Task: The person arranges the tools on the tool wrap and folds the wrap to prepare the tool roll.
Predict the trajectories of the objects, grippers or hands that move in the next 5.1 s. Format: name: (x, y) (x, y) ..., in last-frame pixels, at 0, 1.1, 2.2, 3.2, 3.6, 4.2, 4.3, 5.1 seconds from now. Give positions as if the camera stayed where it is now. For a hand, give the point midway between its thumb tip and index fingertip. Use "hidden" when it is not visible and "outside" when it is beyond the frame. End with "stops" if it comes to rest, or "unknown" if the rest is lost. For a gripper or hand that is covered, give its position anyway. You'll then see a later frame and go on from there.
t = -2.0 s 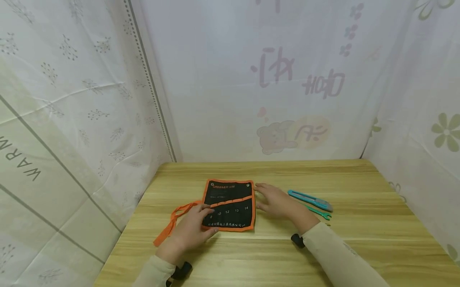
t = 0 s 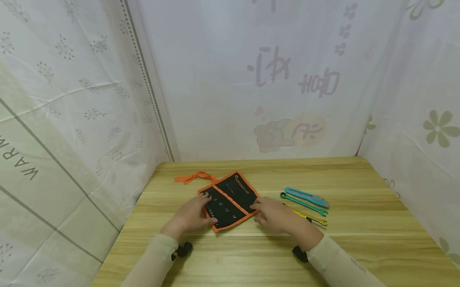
black tool wrap with orange trim: (230, 201) (230, 201) (232, 206) (234, 211) (239, 215) (240, 214) (240, 214) (239, 219)
left hand: (208, 210) (212, 216) (210, 218) (212, 222) (222, 228) (239, 243) (240, 245) (239, 248)
right hand: (247, 215) (247, 203) (247, 220) (247, 228) (254, 229) (289, 198) (295, 195) (312, 199)

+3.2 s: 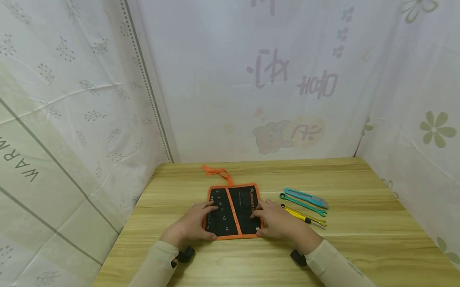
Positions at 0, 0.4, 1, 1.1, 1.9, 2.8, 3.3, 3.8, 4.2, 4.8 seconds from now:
black tool wrap with orange trim: (234, 212) (239, 216) (240, 215) (240, 215) (239, 220) stops
left hand: (212, 223) (222, 229) (239, 244) stops
right hand: (247, 229) (254, 230) (289, 198) (294, 195) (312, 199) (313, 199) (314, 201) (314, 200) (314, 198) (306, 202)

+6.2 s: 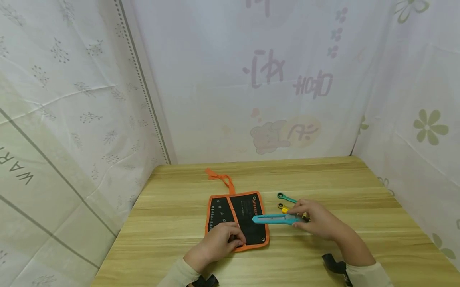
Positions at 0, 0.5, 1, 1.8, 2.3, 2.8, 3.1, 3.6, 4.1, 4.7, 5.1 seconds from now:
light blue utility knife: (277, 219) (274, 230) (273, 235) (271, 236) (267, 239) (264, 240) (263, 240) (263, 240) (262, 241) stops
right hand: (284, 222) (280, 230) (279, 235) (275, 238) (268, 242) (263, 243) (267, 241) (274, 242) (271, 244) (265, 246) (263, 246)

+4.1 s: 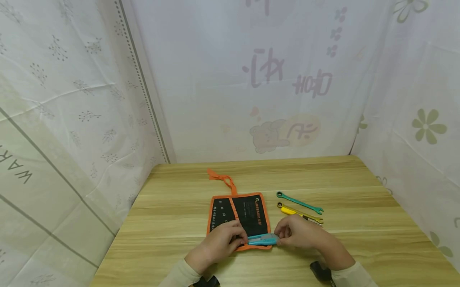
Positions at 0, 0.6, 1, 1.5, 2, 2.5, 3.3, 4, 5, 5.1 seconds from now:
left hand: (241, 244) (241, 244) (241, 244) (241, 243) (241, 244) (242, 244) (242, 244) (233, 235) stops
right hand: (270, 242) (265, 245) (262, 245) (259, 245) (255, 244) (254, 245) (255, 244) (259, 237) (295, 204) (297, 203)

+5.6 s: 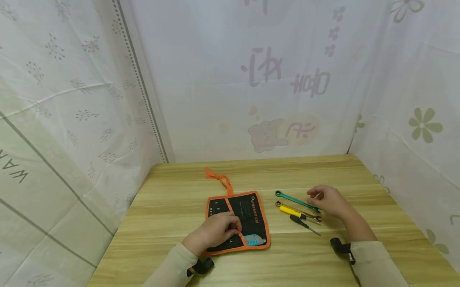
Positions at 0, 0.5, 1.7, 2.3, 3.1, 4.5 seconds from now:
green ratchet wrench: (298, 202) (298, 201) (297, 200) (302, 201) (303, 200) (289, 202)
right hand: (303, 198) (304, 203) (307, 209) (306, 206) (306, 203) (293, 205)

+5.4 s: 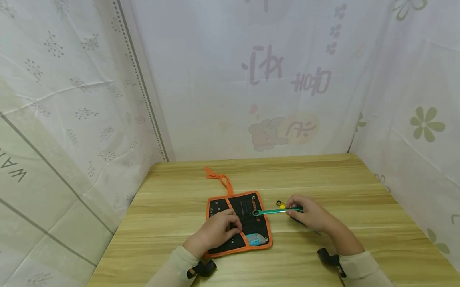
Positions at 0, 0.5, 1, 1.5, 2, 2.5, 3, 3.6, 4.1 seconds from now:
green ratchet wrench: (277, 211) (273, 216) (269, 222) (267, 225) (264, 225) (261, 226) stops
right hand: (281, 213) (276, 217) (272, 221) (270, 225) (268, 225) (263, 227) (260, 230) (267, 230) (272, 231)

